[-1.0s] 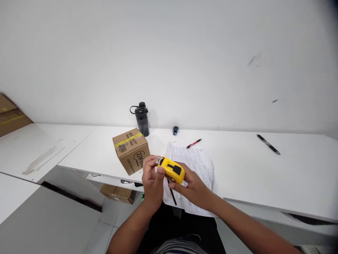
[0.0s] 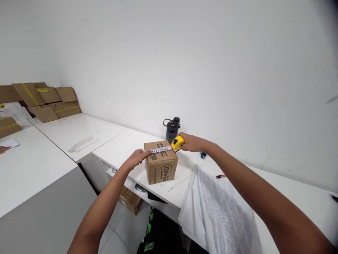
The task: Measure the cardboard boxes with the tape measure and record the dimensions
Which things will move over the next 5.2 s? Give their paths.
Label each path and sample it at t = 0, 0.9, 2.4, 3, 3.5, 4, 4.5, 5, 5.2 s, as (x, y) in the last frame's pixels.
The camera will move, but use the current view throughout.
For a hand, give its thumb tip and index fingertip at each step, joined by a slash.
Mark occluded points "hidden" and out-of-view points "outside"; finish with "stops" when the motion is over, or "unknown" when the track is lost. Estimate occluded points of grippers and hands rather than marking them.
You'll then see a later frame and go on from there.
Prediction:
yellow tape measure: (178, 143) (169, 164) (133, 155) (174, 161) (177, 160) (156, 154) (237, 187) (232, 183) (234, 193)
small cardboard box with yellow tape: (161, 162) (161, 162) (154, 175) (156, 169) (158, 171) (174, 172) (163, 148) stops
red pen: (221, 176) (221, 176) (221, 176) (221, 176) (221, 176) (221, 176) (221, 176) (225, 170) (249, 169)
left hand: (151, 152)/(145, 158) (160, 142)/(154, 146) (137, 164)/(130, 155) (136, 164)/(135, 155) (141, 164)/(139, 156) (156, 162)/(149, 153) (207, 181)/(195, 155) (236, 177)/(224, 170) (240, 191)/(228, 181)
right hand: (182, 148)/(177, 141) (166, 168)/(169, 156) (136, 157)/(128, 148) (177, 165)/(172, 154) (179, 164)/(173, 153) (157, 157)/(151, 146) (235, 199)/(254, 182) (240, 170)/(235, 164) (245, 168)/(241, 171)

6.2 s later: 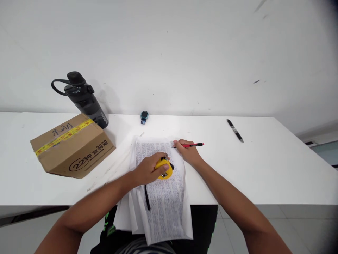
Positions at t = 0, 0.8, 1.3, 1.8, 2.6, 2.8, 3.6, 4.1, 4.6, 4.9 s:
yellow tape measure: (164, 169) (164, 170) (164, 169) (164, 169) (163, 169) (163, 170) (163, 199) (117, 170) (68, 199) (20, 204)
small cardboard box with yellow tape: (73, 146) (73, 146) (73, 146) (73, 146) (73, 146) (73, 146) (73, 146) (74, 160) (38, 217) outside
red pen: (190, 145) (191, 144) (191, 145) (191, 145) (190, 148) (177, 147) hidden hidden hidden hidden
left hand: (167, 166)/(169, 157) (166, 164)/(169, 157) (166, 165)/(168, 157) (166, 164)/(165, 157) (167, 166)/(164, 157) (166, 166)/(162, 153) (157, 213)/(153, 162) (78, 173)/(58, 148) (6, 226)/(36, 175) outside/(18, 204)
right hand: (174, 141)/(176, 149) (175, 142)/(177, 150) (177, 141)/(181, 150) (176, 141)/(177, 149) (178, 138)/(178, 139) (178, 140)/(177, 134) (186, 212)/(148, 169) (108, 185)/(115, 160) (47, 228)/(67, 187) outside

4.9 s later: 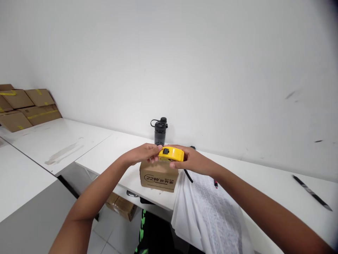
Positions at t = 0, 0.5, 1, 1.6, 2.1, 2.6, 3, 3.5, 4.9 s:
yellow tape measure: (172, 154) (201, 156) (193, 157) (187, 157) (197, 156) (198, 178) (193, 182) (187, 175) (193, 182)
small cardboard box with yellow tape: (159, 174) (159, 174) (159, 174) (159, 167) (160, 168) (156, 174) (157, 176) (158, 177) (163, 180)
left hand: (164, 147)/(159, 158) (141, 152)/(134, 158) (146, 152)/(143, 156) (146, 148)/(150, 146) (145, 153)/(144, 144) (153, 180)/(138, 164) (148, 159)/(150, 155) (147, 162)/(150, 157) (150, 163)/(152, 157)
right hand: (170, 165)/(162, 147) (202, 163)/(195, 159) (193, 164)/(187, 159) (185, 162)/(181, 159) (194, 160)/(193, 162) (193, 180)/(195, 182) (186, 186)/(185, 182) (180, 179)/(182, 179) (185, 188)/(187, 188)

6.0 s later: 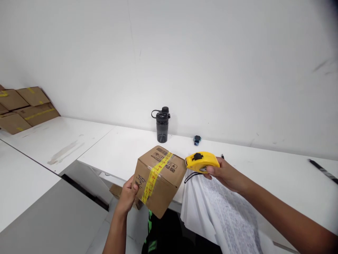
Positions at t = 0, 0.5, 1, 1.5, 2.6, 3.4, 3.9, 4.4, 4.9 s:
yellow tape measure: (202, 162) (189, 176) (198, 164) (189, 150) (230, 167) (219, 170) stops
small cardboard box with yellow tape: (160, 180) (162, 164) stops
red pen: (222, 157) (222, 157) (222, 157) (222, 157) (222, 157) (237, 149) (271, 158) (263, 159) (261, 160)
left hand: (137, 183)/(144, 176) (145, 171)/(148, 172) (145, 161)/(138, 174) (148, 155)/(146, 165) (234, 161)/(228, 164) (227, 168)/(217, 167) (232, 172)/(219, 165) stops
right hand: (204, 169)/(202, 172) (190, 189)/(180, 164) (200, 175)/(191, 156) (188, 150)/(188, 150) (258, 168)/(236, 156) (236, 155)/(231, 154) (240, 157)/(237, 167) (236, 160)/(238, 170) (237, 160)/(238, 170)

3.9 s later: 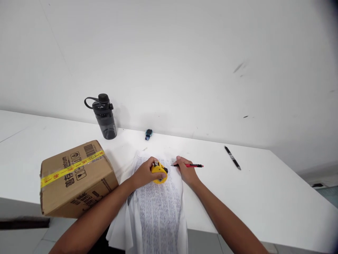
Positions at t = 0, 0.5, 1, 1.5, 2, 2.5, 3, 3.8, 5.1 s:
yellow tape measure: (160, 174) (160, 173) (159, 172) (159, 172) (159, 172) (159, 173) (154, 171) (92, 191) (92, 203)
red pen: (189, 165) (184, 164) (181, 165) (178, 167) (179, 167) (180, 170) (154, 228) stops
left hand: (166, 175)/(158, 167) (166, 176)/(159, 166) (166, 176)/(159, 167) (166, 180)/(159, 169) (166, 180)/(159, 169) (165, 180)/(159, 169) (165, 183)/(157, 168) outside (65, 159)/(59, 159)
right hand: (177, 157)/(174, 166) (173, 159)/(175, 168) (174, 159)/(175, 168) (175, 159)/(177, 168) (176, 159)/(178, 168) (177, 158)/(178, 168) (178, 161)/(177, 149) (95, 204)/(86, 189) (63, 235)/(65, 201)

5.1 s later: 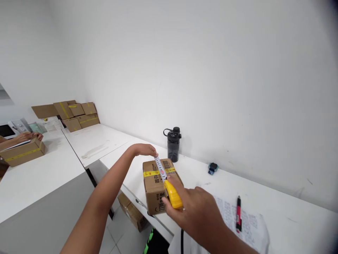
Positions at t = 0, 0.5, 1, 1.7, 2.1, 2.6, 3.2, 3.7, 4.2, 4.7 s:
yellow tape measure: (173, 193) (169, 196) (186, 156) (175, 164) (174, 171) (195, 167) (193, 168) (227, 212) (225, 191) (218, 184)
small cardboard box with yellow tape: (160, 186) (160, 186) (163, 185) (167, 184) stops
red pen: (238, 214) (238, 214) (238, 214) (238, 214) (238, 214) (238, 214) (238, 214) (238, 214) (238, 214) (261, 193)
right hand: (166, 197)/(166, 180) (161, 200)/(166, 178) (187, 164)/(187, 147) (175, 163)/(179, 151) (176, 178)/(176, 162) (197, 174)/(191, 160) (196, 173)/(188, 160) (235, 211)/(231, 209) (246, 206)/(239, 189) (266, 207)/(273, 200)

